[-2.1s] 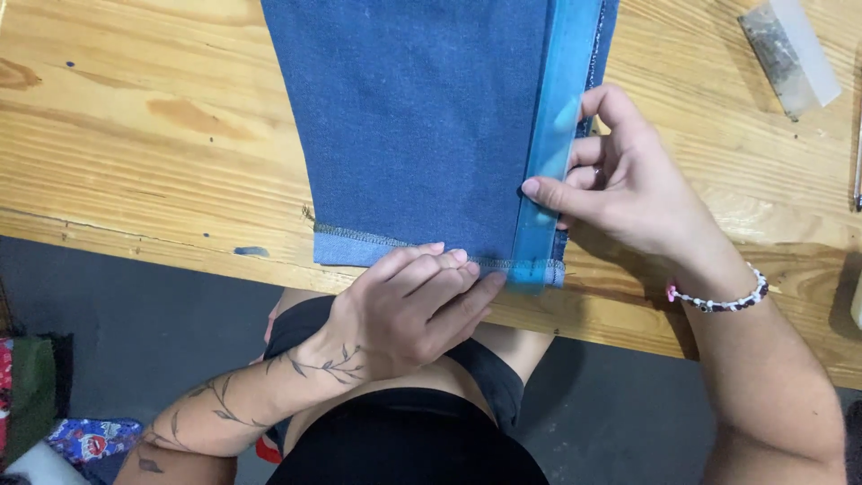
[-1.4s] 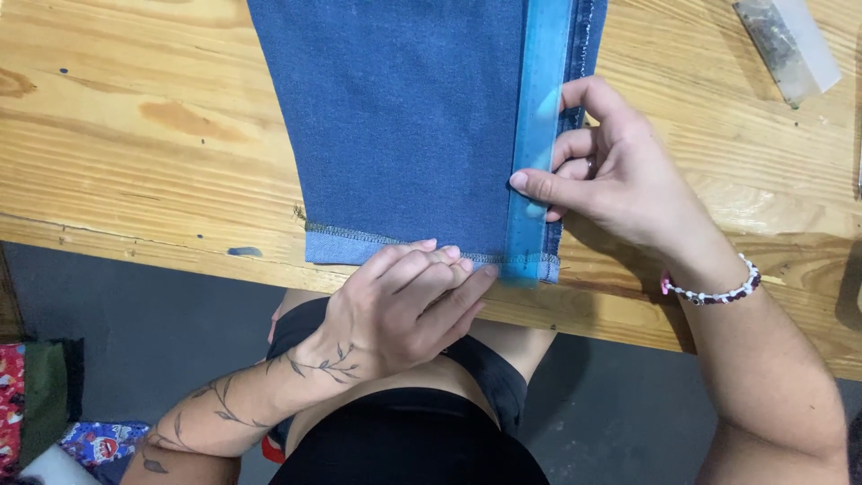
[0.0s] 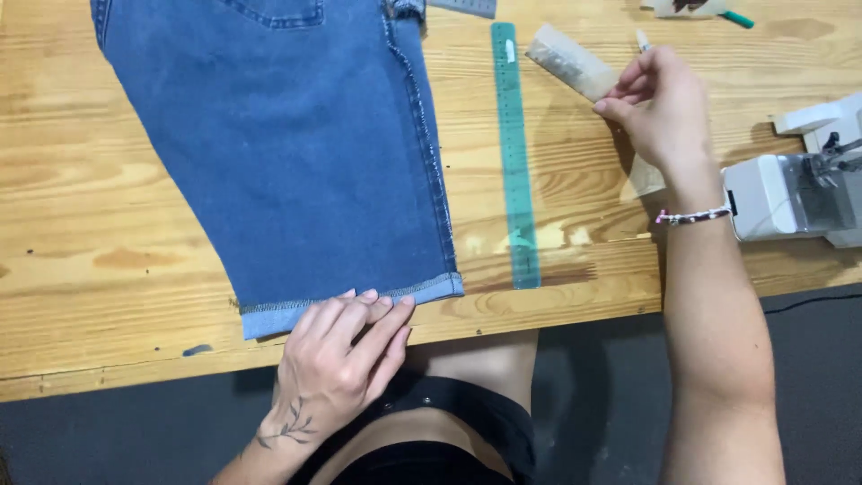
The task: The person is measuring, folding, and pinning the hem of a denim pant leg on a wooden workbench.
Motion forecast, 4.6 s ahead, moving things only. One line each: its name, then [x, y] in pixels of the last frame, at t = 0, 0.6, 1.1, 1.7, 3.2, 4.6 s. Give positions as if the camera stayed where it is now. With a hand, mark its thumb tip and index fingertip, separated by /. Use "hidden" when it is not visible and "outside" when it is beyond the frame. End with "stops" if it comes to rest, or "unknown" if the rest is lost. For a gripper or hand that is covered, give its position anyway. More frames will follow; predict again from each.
translucent teal ruler: [515, 155] [515, 155] [515, 155] [515, 155] [515, 155] [352, 196]
left hand: [408, 321]/[407, 303] [403, 320]/[399, 305] [406, 311]/[395, 304] [390, 291]/[388, 302] [440, 356]/[408, 298] [333, 354]/[328, 314]
right hand: [597, 105]/[626, 85] [465, 271]/[463, 262] [432, 298]/[442, 297] [423, 297]/[433, 294] [519, 216]/[555, 149] [348, 226]/[343, 199]

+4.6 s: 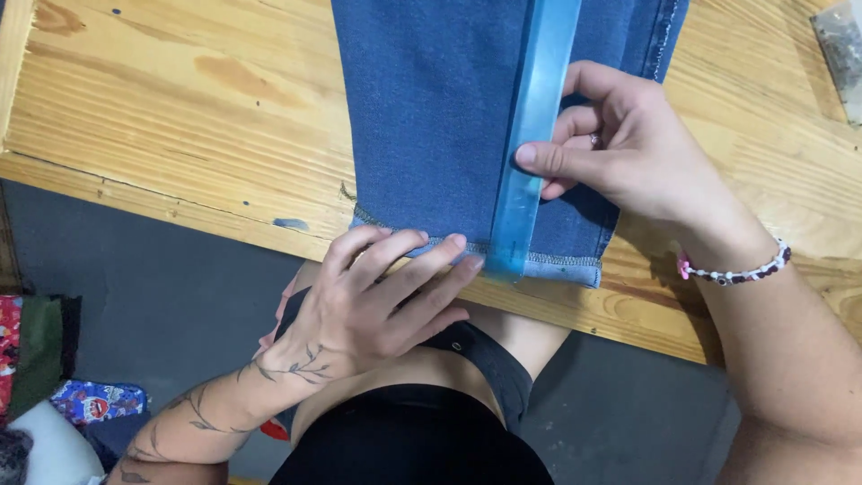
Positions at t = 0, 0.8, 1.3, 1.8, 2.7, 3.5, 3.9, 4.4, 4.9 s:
translucent teal ruler: [536, 119] [541, 126] [551, 110] [543, 113] [540, 117] [537, 121] [535, 119] [520, 127] [513, 121]
left hand: [468, 310]/[470, 258] [466, 287]/[474, 260] [477, 288]/[484, 249] [467, 283]/[479, 258] [466, 284]/[481, 253] [456, 296]/[458, 262] [449, 291]/[457, 263] [443, 283]/[455, 267] [443, 282]/[454, 265]
right hand: [525, 157]/[529, 119] [522, 165]/[531, 121] [526, 162]/[529, 119] [521, 163]/[529, 120] [514, 166]/[526, 122] [512, 168]/[523, 125] [514, 168]/[522, 124] [498, 166]/[515, 125] [487, 168]/[515, 126]

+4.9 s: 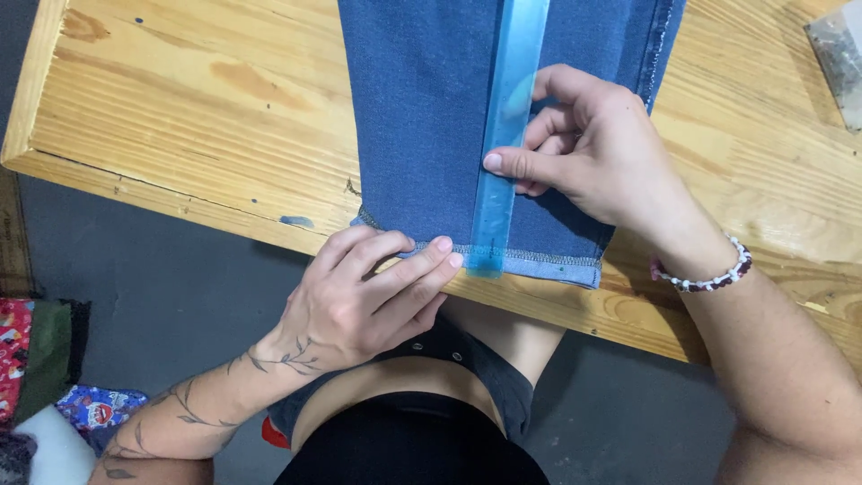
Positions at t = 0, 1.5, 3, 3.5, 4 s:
translucent teal ruler: [509, 119] [740, 118] stops
left hand: [442, 276]/[452, 259] [454, 291]/[473, 264] [464, 293]/[475, 266] [463, 275]/[438, 263] [453, 237]/[433, 263]
right hand: [485, 166]/[513, 126] [855, 126]/outside [806, 185]/[810, 176] [501, 275]/[512, 283] [516, 272]/[523, 273]

